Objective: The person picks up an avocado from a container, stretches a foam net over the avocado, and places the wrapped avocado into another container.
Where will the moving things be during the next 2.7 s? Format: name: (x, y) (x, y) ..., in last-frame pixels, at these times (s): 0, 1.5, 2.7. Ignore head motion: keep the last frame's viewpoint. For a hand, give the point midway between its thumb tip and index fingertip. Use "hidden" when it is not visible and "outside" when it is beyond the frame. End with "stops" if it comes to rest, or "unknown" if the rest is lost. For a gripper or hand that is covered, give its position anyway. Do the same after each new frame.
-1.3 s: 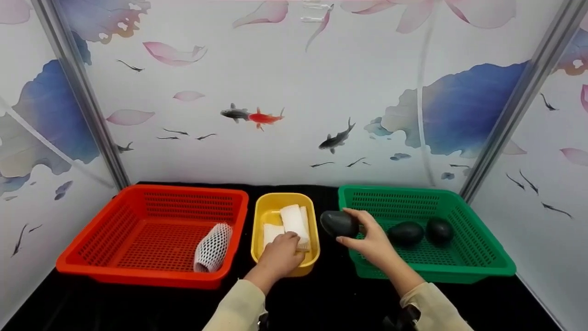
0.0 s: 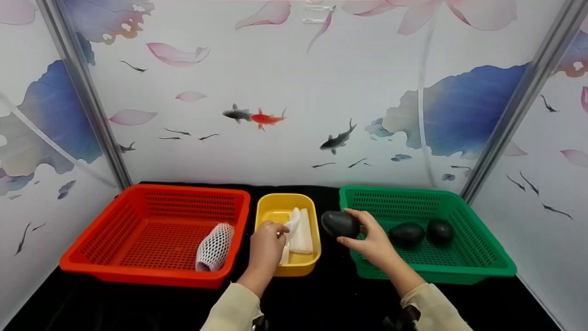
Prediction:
white foam net sleeve: (291, 225) (283, 244) (283, 249)
left hand: (290, 234) (284, 242) (278, 248)

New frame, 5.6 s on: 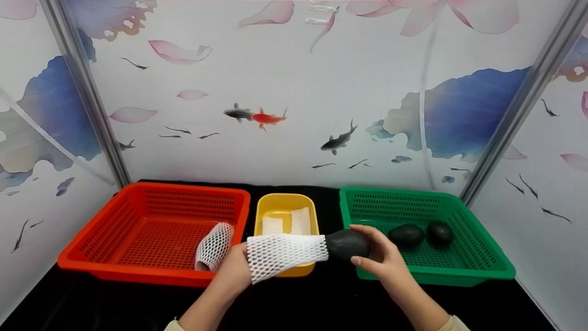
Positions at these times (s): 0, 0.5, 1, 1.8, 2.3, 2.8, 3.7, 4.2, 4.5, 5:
dark avocado: (347, 245) (343, 249) (338, 252) (337, 264) (340, 273) (342, 276) (337, 267) (329, 267) (325, 260) (318, 257)
white foam net sleeve: (286, 253) (292, 254) (292, 256) (294, 261) (296, 268) (298, 261) (300, 248) (291, 247) (282, 245) (272, 241)
left hand: (280, 251) (286, 251) (288, 251) (290, 255) (294, 262) unknown
right hand: (353, 241) (347, 245) (344, 248) (338, 256) (337, 267) (340, 273) (338, 267) (330, 265) (331, 258) (331, 257)

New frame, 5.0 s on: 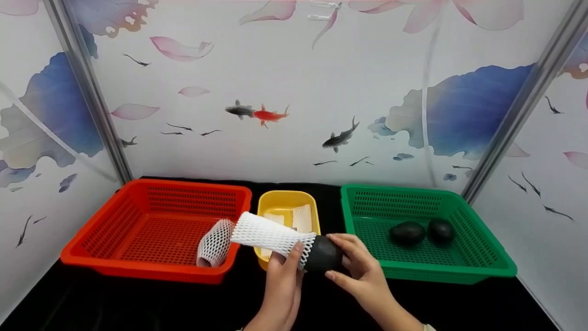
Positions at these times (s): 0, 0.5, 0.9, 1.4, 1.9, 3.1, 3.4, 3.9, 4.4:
white foam net sleeve: (274, 237) (274, 237) (276, 236) (279, 238) (280, 240) (295, 234) (303, 235) (309, 235) (314, 236)
left hand: (299, 235) (302, 236) (305, 237) (310, 239) (314, 242) (317, 247) (323, 252) (327, 252) (330, 252)
right hand: (332, 253) (329, 255) (329, 258) (327, 258) (325, 256) (326, 260) (321, 266) (323, 268) (326, 266)

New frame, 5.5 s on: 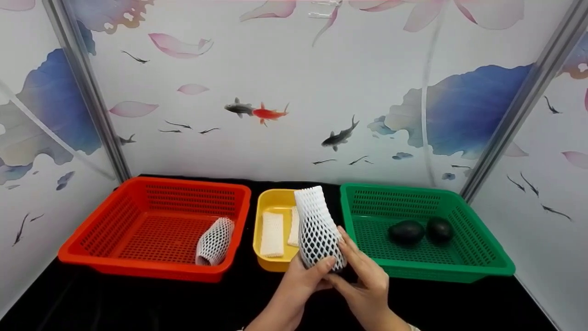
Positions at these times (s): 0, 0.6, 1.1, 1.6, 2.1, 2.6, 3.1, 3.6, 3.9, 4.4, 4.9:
dark avocado: (322, 246) (319, 243) (318, 243) (311, 250) (312, 250) (311, 248) (311, 245) (311, 245) (307, 246) (282, 243) (233, 228)
white foam net sleeve: (318, 231) (316, 231) (313, 232) (303, 240) (305, 241) (308, 241) (309, 241) (310, 243) (306, 245) (281, 242) (232, 227)
left hand: (334, 247) (334, 247) (320, 235) (300, 225) (303, 228) (305, 230) (307, 229) (310, 236) (307, 239) (283, 239) (234, 227)
right hand: (337, 255) (338, 253) (338, 255) (331, 260) (332, 259) (332, 258) (335, 256) (335, 255) (332, 259) (329, 268) (341, 262)

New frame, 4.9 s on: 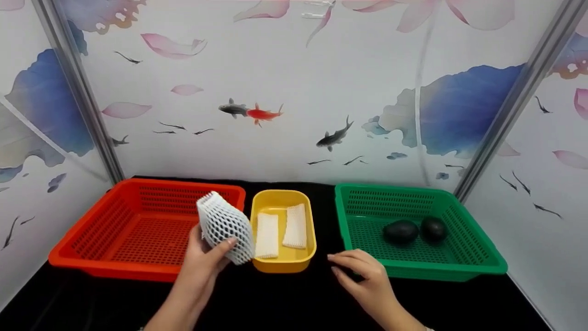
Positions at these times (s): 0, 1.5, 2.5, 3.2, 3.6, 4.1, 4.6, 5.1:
dark avocado: (226, 229) (176, 229) (176, 240) stops
white foam net sleeve: (225, 228) (176, 228) (178, 238) stops
left hand: (228, 228) (181, 226) (179, 232) (181, 230) (181, 227) (180, 227) (181, 226) (178, 220)
right hand: (335, 263) (354, 244) stops

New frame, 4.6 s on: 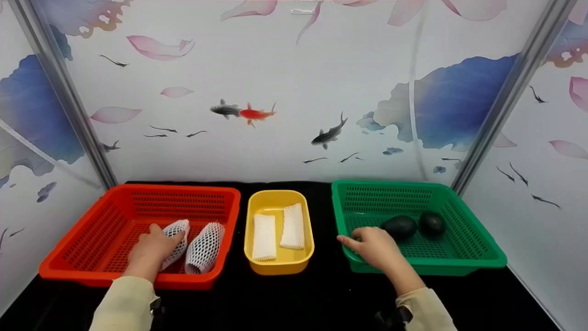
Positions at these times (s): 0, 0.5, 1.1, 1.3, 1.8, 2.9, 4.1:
dark avocado: (171, 244) (168, 243) (164, 239) (161, 238) (135, 242) stops
white foam net sleeve: (173, 243) (171, 241) (167, 236) (166, 231) (135, 241) stops
left hand: (176, 231) (172, 226) (174, 224) (181, 224) (212, 228) (237, 234) (237, 234)
right hand: (352, 243) (353, 243) (353, 243) (352, 243) (360, 237) (401, 224) (401, 229)

